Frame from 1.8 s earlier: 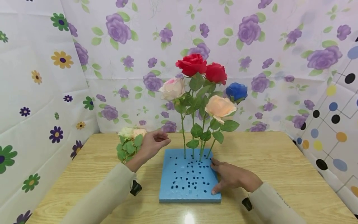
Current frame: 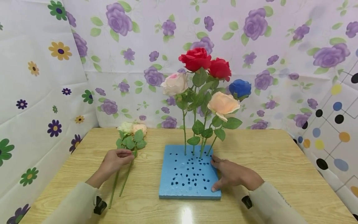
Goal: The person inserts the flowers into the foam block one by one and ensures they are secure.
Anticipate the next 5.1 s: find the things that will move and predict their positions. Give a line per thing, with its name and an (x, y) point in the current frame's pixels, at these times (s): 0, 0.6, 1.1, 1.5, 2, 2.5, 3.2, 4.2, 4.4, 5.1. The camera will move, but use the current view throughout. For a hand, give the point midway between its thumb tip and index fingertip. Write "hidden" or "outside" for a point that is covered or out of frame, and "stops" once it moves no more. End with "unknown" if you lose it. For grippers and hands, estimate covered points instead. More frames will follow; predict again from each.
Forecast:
cream-white artificial rose: (121, 146) (121, 146) (121, 146) (122, 148) (121, 145) (120, 130) (131, 114) (144, 104) (146, 102) (152, 101)
left hand: (133, 154) (120, 161) (119, 164) (119, 167) (119, 163) (123, 152) (134, 141) (151, 131) (153, 130) (160, 127)

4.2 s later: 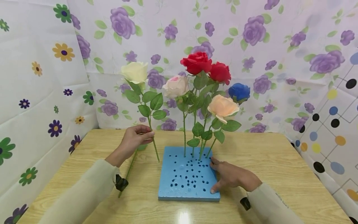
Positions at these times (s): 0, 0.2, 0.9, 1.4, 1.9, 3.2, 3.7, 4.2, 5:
cream-white artificial rose: (145, 105) (147, 104) (153, 102) (159, 102) (163, 102) (165, 107) (165, 108) (166, 108) (162, 107)
left hand: (152, 132) (154, 131) (160, 129) (165, 129) (168, 128) (171, 134) stops

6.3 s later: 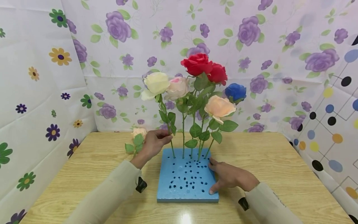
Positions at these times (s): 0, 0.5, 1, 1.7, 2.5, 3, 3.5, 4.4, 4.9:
cream-white artificial rose: (163, 111) (166, 111) (158, 110) (140, 119) stops
small peach artificial rose: (136, 148) (136, 148) (136, 148) (136, 148) (136, 148) (136, 148) (136, 148) (135, 151) (134, 138)
left hand: (170, 135) (171, 135) (168, 136) (165, 140) (151, 146) (141, 153) (131, 163) (130, 170) (134, 159)

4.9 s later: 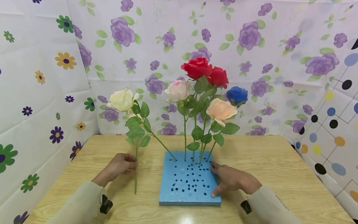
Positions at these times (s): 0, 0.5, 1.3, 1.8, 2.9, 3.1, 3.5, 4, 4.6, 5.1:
cream-white artificial rose: (142, 122) (142, 122) (142, 122) (142, 122) (164, 114) (165, 115) (164, 115) (165, 115) (163, 116) (162, 117)
small peach artificial rose: (137, 140) (134, 134) (134, 130) (139, 128) (157, 123) (158, 123) (159, 123) (161, 123) (163, 125) (163, 126)
left hand: (136, 161) (141, 153) (151, 144) (159, 144) (168, 142) (167, 142) (168, 141) (170, 142) (170, 146) (170, 147)

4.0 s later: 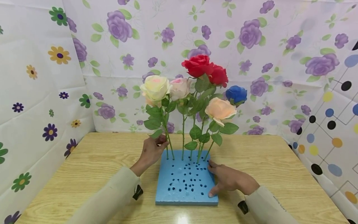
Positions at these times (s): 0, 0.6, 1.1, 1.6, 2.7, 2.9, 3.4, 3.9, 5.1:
cream-white artificial rose: (162, 114) (161, 114) (159, 115) (143, 119) (159, 117) (164, 116) (166, 113) (166, 111) (165, 110)

